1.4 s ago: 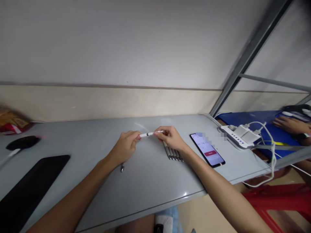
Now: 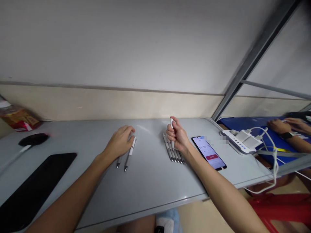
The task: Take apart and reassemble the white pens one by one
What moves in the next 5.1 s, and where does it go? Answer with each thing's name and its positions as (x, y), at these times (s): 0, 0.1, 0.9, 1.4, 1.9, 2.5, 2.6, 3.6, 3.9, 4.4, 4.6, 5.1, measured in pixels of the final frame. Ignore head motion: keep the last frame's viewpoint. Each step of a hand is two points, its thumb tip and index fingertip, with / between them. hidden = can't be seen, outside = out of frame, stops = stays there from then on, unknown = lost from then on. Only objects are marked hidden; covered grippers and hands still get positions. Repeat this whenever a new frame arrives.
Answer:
white pen with grey grip: (172, 135) (173, 135) (163, 145) (165, 148) stops
white pen with grey grip: (130, 154) (130, 154) (130, 154) (130, 154) (133, 155) (151, 136) (152, 136) (152, 136) (153, 137) (153, 138) (153, 138) (154, 135)
left hand: (132, 136)/(135, 134) (133, 137)/(135, 136) (135, 138)/(135, 139) (136, 139)/(135, 140) (136, 147)/(138, 145) (145, 138)/(146, 139) (145, 138)/(146, 140) (144, 139)/(143, 143) (145, 139)/(144, 143) (145, 140)/(145, 143) (145, 140)/(143, 146) (143, 139)/(147, 138)
right hand: (172, 121)/(172, 119) (172, 121)/(173, 119) (160, 134)/(160, 133) (159, 137)/(160, 133) (160, 135)/(158, 132) (159, 132)/(161, 141) (160, 131)/(160, 142) (158, 138)/(158, 133) (159, 139)/(158, 132) (160, 139)/(158, 139) (162, 139)/(159, 138) (167, 133)/(164, 132)

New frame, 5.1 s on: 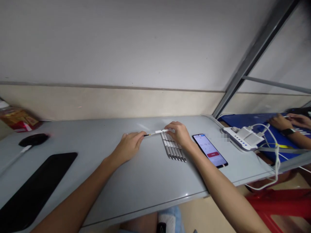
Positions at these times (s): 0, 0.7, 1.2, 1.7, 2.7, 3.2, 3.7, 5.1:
white pen with grey grip: (155, 133) (153, 136) (152, 136) (152, 136) (151, 135) (150, 135) (151, 132) (175, 130)
left hand: (143, 138)/(147, 137) (146, 139)/(146, 143) (145, 139)/(146, 142) (145, 139)/(146, 142) (144, 139)/(145, 142) (144, 139)/(145, 142) (142, 136)/(145, 138) (128, 134)/(131, 131)
right hand: (168, 131)/(164, 130) (160, 134)/(158, 139) (161, 137)/(160, 135) (161, 133)/(162, 140) (159, 138)/(157, 134) (159, 136)/(158, 138) (160, 129)/(161, 138) (176, 117)/(176, 114)

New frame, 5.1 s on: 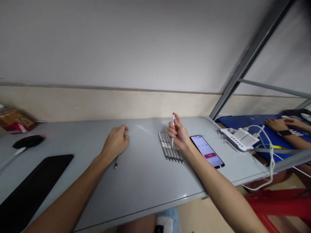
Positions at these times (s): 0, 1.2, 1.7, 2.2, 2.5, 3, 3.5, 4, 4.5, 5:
white pen with grey grip: (173, 131) (173, 133) (173, 133) (172, 133) (171, 133) (157, 143) (160, 148) stops
white pen with grey grip: (118, 159) (118, 159) (118, 159) (118, 159) (118, 159) (118, 159) (119, 150) (129, 137) (134, 136) (149, 138)
left hand: (126, 136)/(129, 133) (121, 132)/(124, 131) (121, 133)/(123, 130) (120, 133)/(122, 130) (123, 135)/(122, 132) (125, 139)/(121, 142) (127, 139)/(123, 144) (134, 136)/(132, 138) (133, 138)/(137, 135) (145, 142)/(151, 140)
right hand: (174, 119)/(174, 115) (174, 119)/(174, 117) (173, 120)/(174, 118) (174, 119)/(175, 119) (174, 119)/(175, 121) (153, 131)/(156, 131) (154, 135)/(157, 132) (158, 135)/(157, 134) (158, 135)/(158, 132) (154, 132)/(152, 142)

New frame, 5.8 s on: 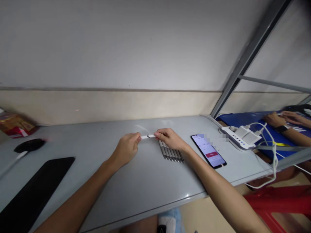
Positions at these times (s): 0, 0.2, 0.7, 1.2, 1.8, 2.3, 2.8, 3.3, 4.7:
left hand: (138, 139)/(139, 144) (139, 139)/(140, 144) (142, 139)/(143, 141) (142, 140)/(143, 143) (139, 138)/(144, 137) (143, 141)/(143, 144) (142, 139)/(143, 141) stops
right hand: (155, 134)/(157, 142) (154, 137)/(152, 134) (156, 139)/(155, 134) (157, 137)/(154, 139) (165, 131)/(161, 130) (156, 137)/(153, 135) (156, 140)/(154, 136) (157, 139)/(157, 137) (157, 131)/(158, 136)

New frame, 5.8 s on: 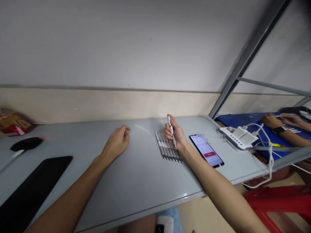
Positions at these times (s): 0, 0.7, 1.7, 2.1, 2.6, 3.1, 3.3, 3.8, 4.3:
white pen with grey grip: (172, 131) (171, 133) (171, 132) (172, 132) (173, 133) (173, 132) (168, 132) (155, 142) hidden
bunch of white pens: (169, 150) (169, 150) (169, 150) (169, 150) (169, 150) (169, 150) (169, 150) (169, 150) (161, 150)
left hand: (127, 135)/(130, 132) (128, 137)/(130, 134) (120, 131)/(122, 129) (120, 132)/(124, 129) (124, 131)/(127, 129) (124, 135)/(127, 131) (123, 133)/(128, 131) (124, 137)/(130, 133) (127, 137)/(134, 134)
right hand: (171, 118)/(167, 116) (170, 119)/(166, 117) (170, 120)/(168, 117) (171, 119)/(170, 115) (172, 119)/(171, 116) (172, 118)/(171, 117) (166, 120)/(163, 118) (152, 134)/(152, 132) (153, 140)/(165, 130)

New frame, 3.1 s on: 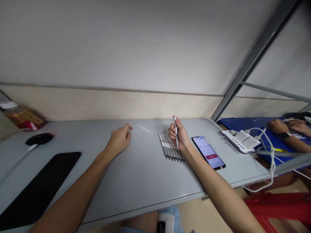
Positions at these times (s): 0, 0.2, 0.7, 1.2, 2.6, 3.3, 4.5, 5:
white pen with grey grip: (176, 133) (172, 133) (158, 142) hidden hidden hidden hidden hidden
bunch of white pens: (172, 149) (172, 149) (172, 149) (168, 146) (158, 129) (151, 134) (139, 147) (137, 148)
left hand: (129, 134)/(132, 130) (128, 132)/(132, 130) (129, 136)/(135, 132) (132, 136)/(138, 134) (153, 139)/(153, 129) (160, 137)/(155, 135) (146, 136)/(142, 140) (138, 134)/(138, 133)
right hand: (176, 120)/(174, 119) (170, 121)/(167, 119) (156, 134)/(156, 133) (156, 140)/(168, 131) (151, 132)/(156, 122) (145, 144)/(150, 130) (146, 148)/(148, 146) (145, 148)/(148, 147)

